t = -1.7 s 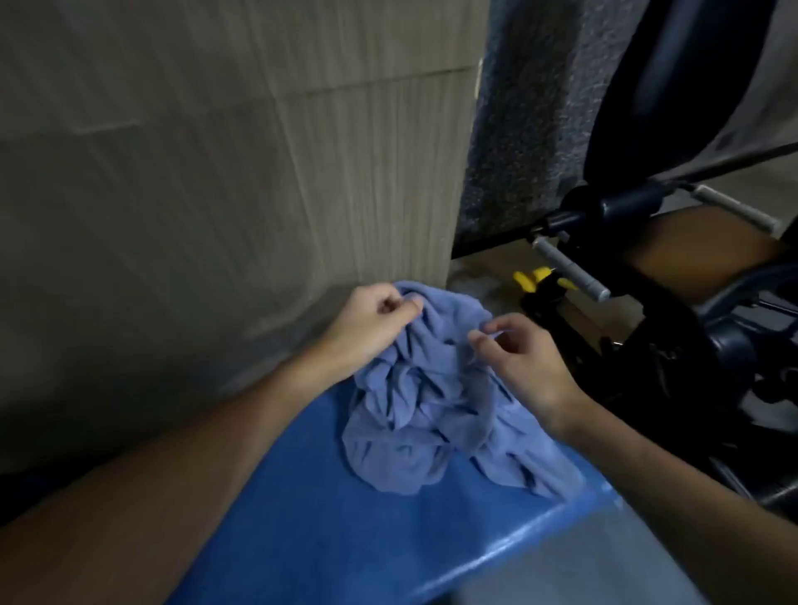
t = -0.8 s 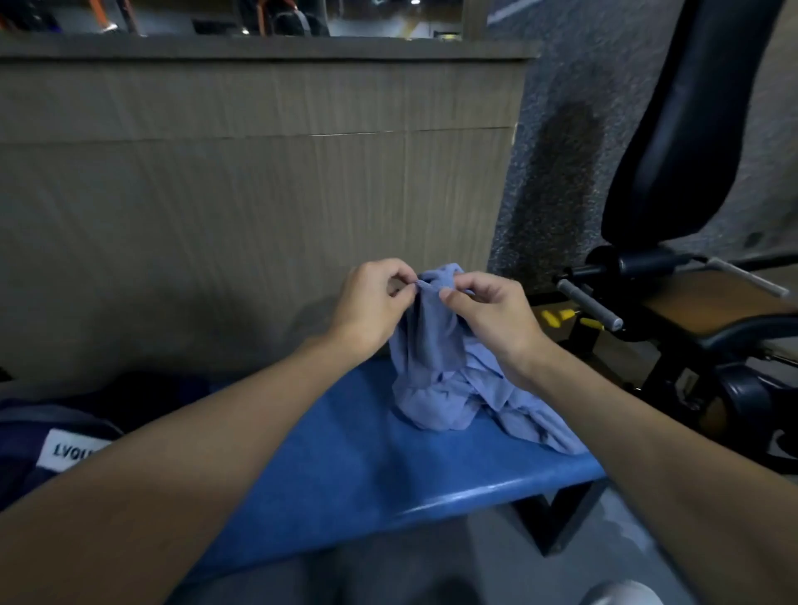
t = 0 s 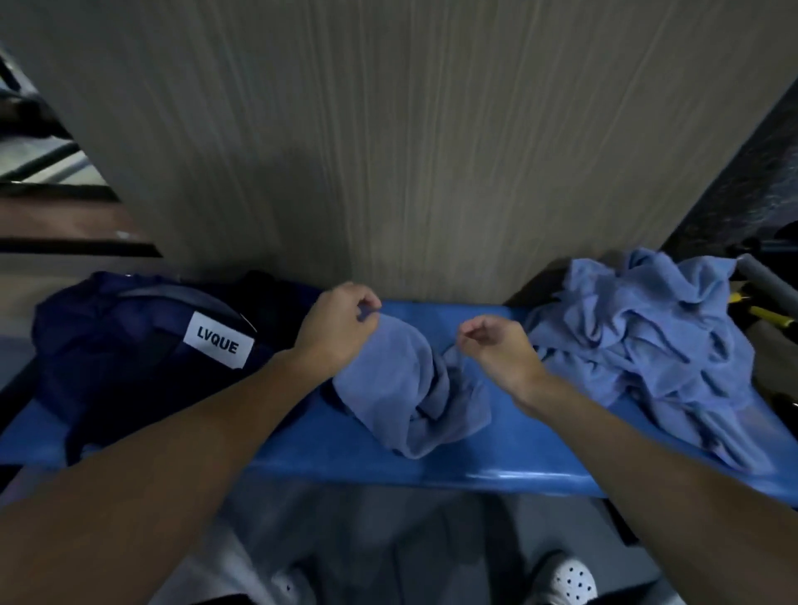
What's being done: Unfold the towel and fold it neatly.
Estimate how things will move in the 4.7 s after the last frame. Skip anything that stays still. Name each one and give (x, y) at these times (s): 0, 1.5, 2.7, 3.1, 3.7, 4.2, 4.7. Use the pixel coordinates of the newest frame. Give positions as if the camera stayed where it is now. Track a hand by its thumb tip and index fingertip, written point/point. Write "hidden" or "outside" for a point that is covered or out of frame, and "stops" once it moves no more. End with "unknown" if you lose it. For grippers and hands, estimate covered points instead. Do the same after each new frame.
small blue-purple towel: (411, 384) (438, 373) (477, 420) (477, 418) (485, 405) (459, 338) (462, 348)
left hand: (371, 316)/(377, 313) (377, 313)/(374, 323) (389, 390)/(381, 397) (402, 394)/(384, 403) (393, 312)/(388, 329) (364, 224)/(371, 186) (355, 225)/(355, 187)
right hand: (462, 339)/(458, 333) (512, 343)/(500, 336) (557, 377)/(547, 371) (568, 380)/(551, 368) (582, 346)/(573, 333) (615, 275)/(612, 259) (611, 282)/(602, 273)

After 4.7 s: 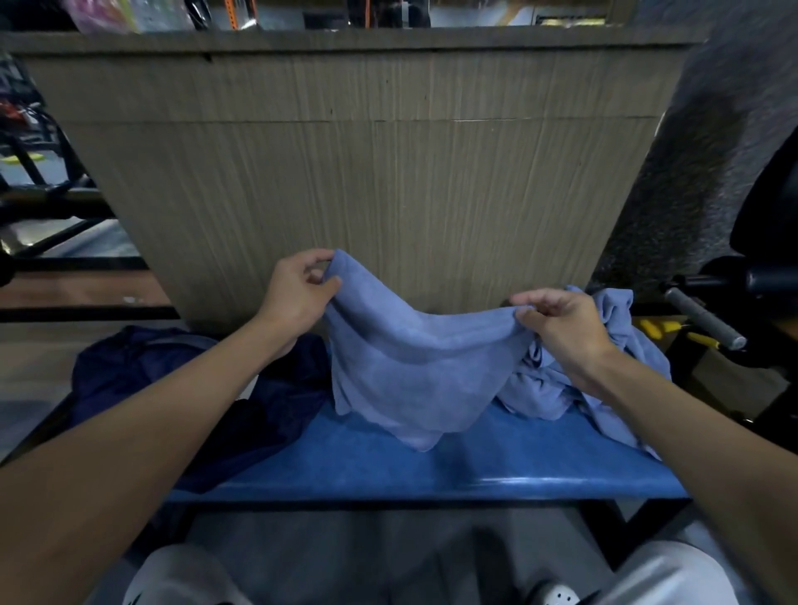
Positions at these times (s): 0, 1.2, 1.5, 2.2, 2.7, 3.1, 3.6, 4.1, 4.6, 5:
small blue-purple towel: (418, 362) (430, 429) (428, 433) (429, 433) (432, 395) (441, 347) (435, 349) (417, 291) (424, 423) (424, 432)
left hand: (337, 277)/(336, 251) (357, 402)/(340, 419) (372, 412)/(350, 427) (376, 427)/(374, 421) (357, 321)/(367, 313) (344, 274)/(350, 267) (334, 275)/(338, 276) (327, 245)/(334, 243) (340, 454)/(341, 456) (372, 392)/(374, 396)
right hand: (519, 307)/(512, 301) (492, 429)/(494, 434) (486, 432)/(500, 417) (501, 451)/(496, 436) (520, 348)/(500, 340) (549, 292)/(545, 284) (532, 270)/(543, 283) (513, 242)/(511, 253) (516, 471)/(515, 476) (493, 419)/(489, 426)

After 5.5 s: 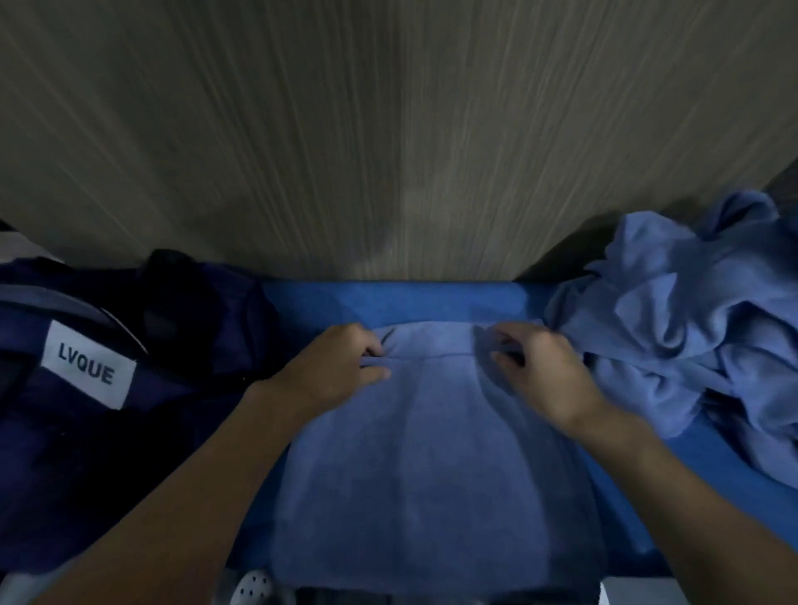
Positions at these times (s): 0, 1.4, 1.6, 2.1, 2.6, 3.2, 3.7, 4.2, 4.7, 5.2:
small blue-purple towel: (434, 455) (443, 452) (444, 453) (470, 477) (466, 503) (465, 502) (466, 506) (470, 512) (486, 508) (587, 592)
left hand: (387, 367)/(378, 361) (385, 350)/(371, 350) (385, 340)/(369, 346) (325, 345)/(332, 344) (358, 427)/(373, 426) (351, 432)/(368, 388) (358, 481)/(372, 442) (352, 462)/(356, 453) (295, 354)/(293, 362) (148, 313)/(126, 327)
right hand: (501, 351)/(494, 346) (535, 343)/(532, 348) (528, 331)/(529, 332) (626, 344)/(644, 353) (588, 393)/(582, 393) (603, 414)/(601, 420) (599, 416)/(594, 416) (601, 412)/(604, 424) (731, 368)/(738, 399) outside

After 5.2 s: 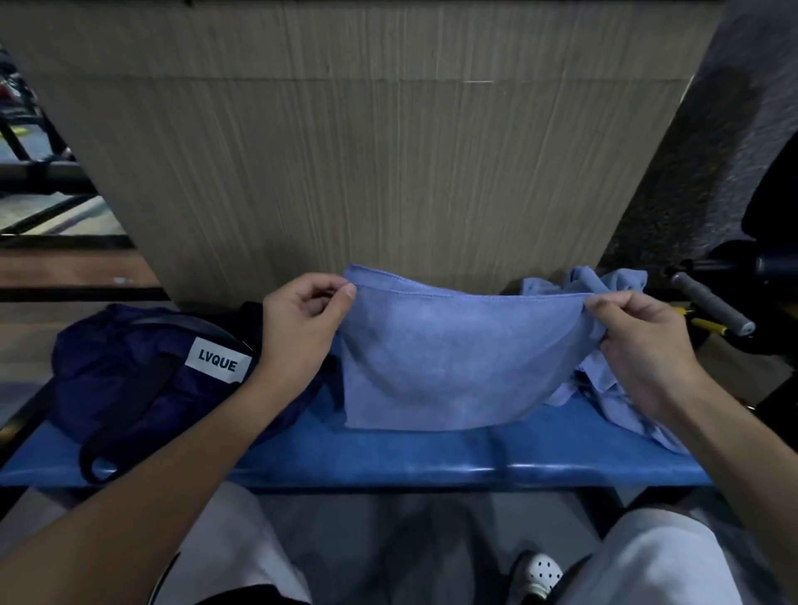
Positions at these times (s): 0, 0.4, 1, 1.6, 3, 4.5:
small blue-purple towel: (455, 355) (463, 383) (449, 423) (441, 428) (450, 357) (423, 427)
left hand: (350, 287)/(353, 286) (372, 289)/(374, 287) (446, 322)/(450, 318) (457, 334)/(448, 321) (317, 252)/(333, 252) (319, 430)/(324, 437)
right hand: (587, 293)/(589, 306) (566, 294)/(579, 284) (457, 317)/(456, 325) (459, 310)/(455, 318) (592, 282)/(585, 300) (523, 450)/(525, 462)

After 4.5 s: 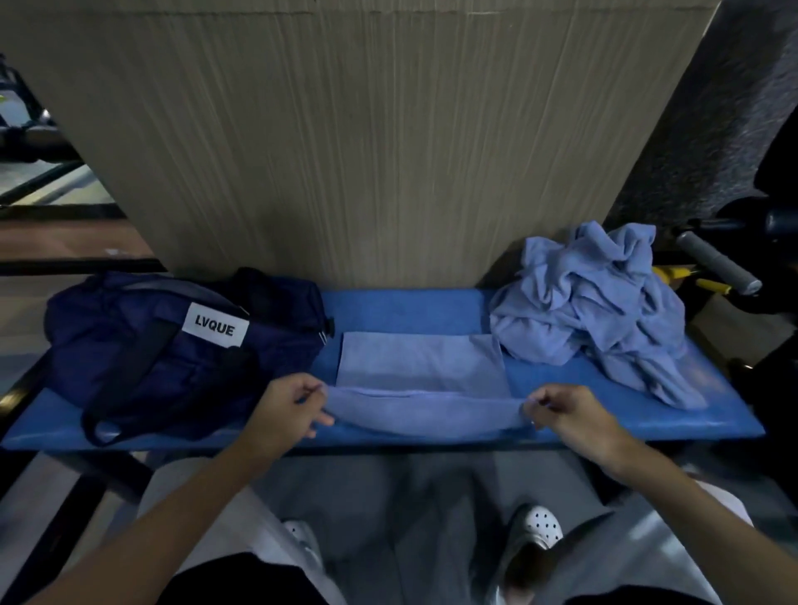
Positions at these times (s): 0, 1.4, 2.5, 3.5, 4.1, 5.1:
small blue-purple towel: (424, 387) (428, 370) (428, 371) (430, 375) (433, 382) (427, 377)
left hand: (319, 391)/(325, 398) (350, 354)/(351, 337) (365, 341)/(364, 346) (413, 380)/(413, 344) (435, 392)/(437, 356) (444, 347)/(449, 352)
right hand: (524, 407)/(527, 418) (497, 336)/(506, 331) (493, 330)/(496, 334) (456, 364)/(465, 347) (473, 366)/(490, 350) (479, 366)/(495, 336)

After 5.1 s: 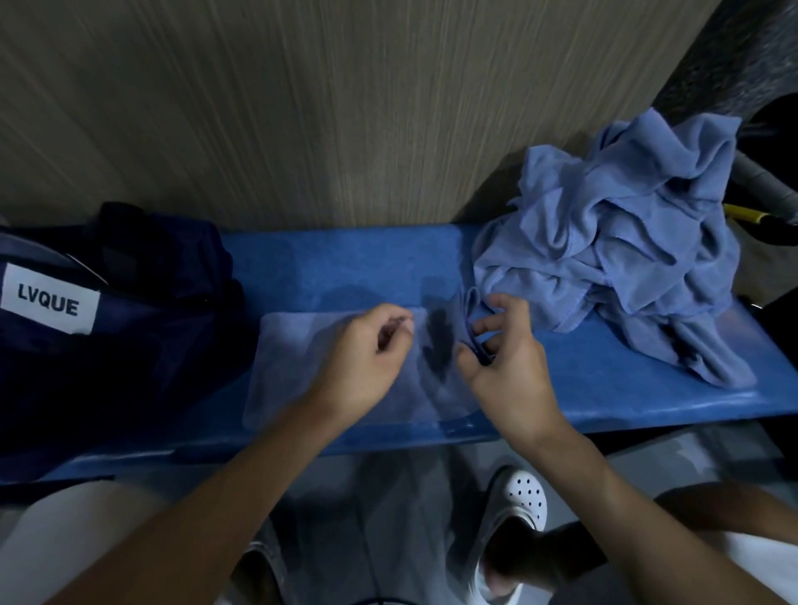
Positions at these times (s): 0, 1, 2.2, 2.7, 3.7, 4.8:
small blue-purple towel: (380, 368) (351, 367) (392, 401) (403, 394) (400, 368) (402, 372)
left hand: (406, 319)/(414, 325) (406, 336)/(403, 297) (394, 319)/(381, 286) (393, 325)/(379, 313) (372, 338)/(374, 306) (380, 333)/(375, 302)
right hand: (458, 346)/(482, 300) (410, 376)/(437, 328) (441, 347)/(452, 314) (449, 320)/(451, 284) (428, 341)/(442, 314) (435, 343)/(436, 296)

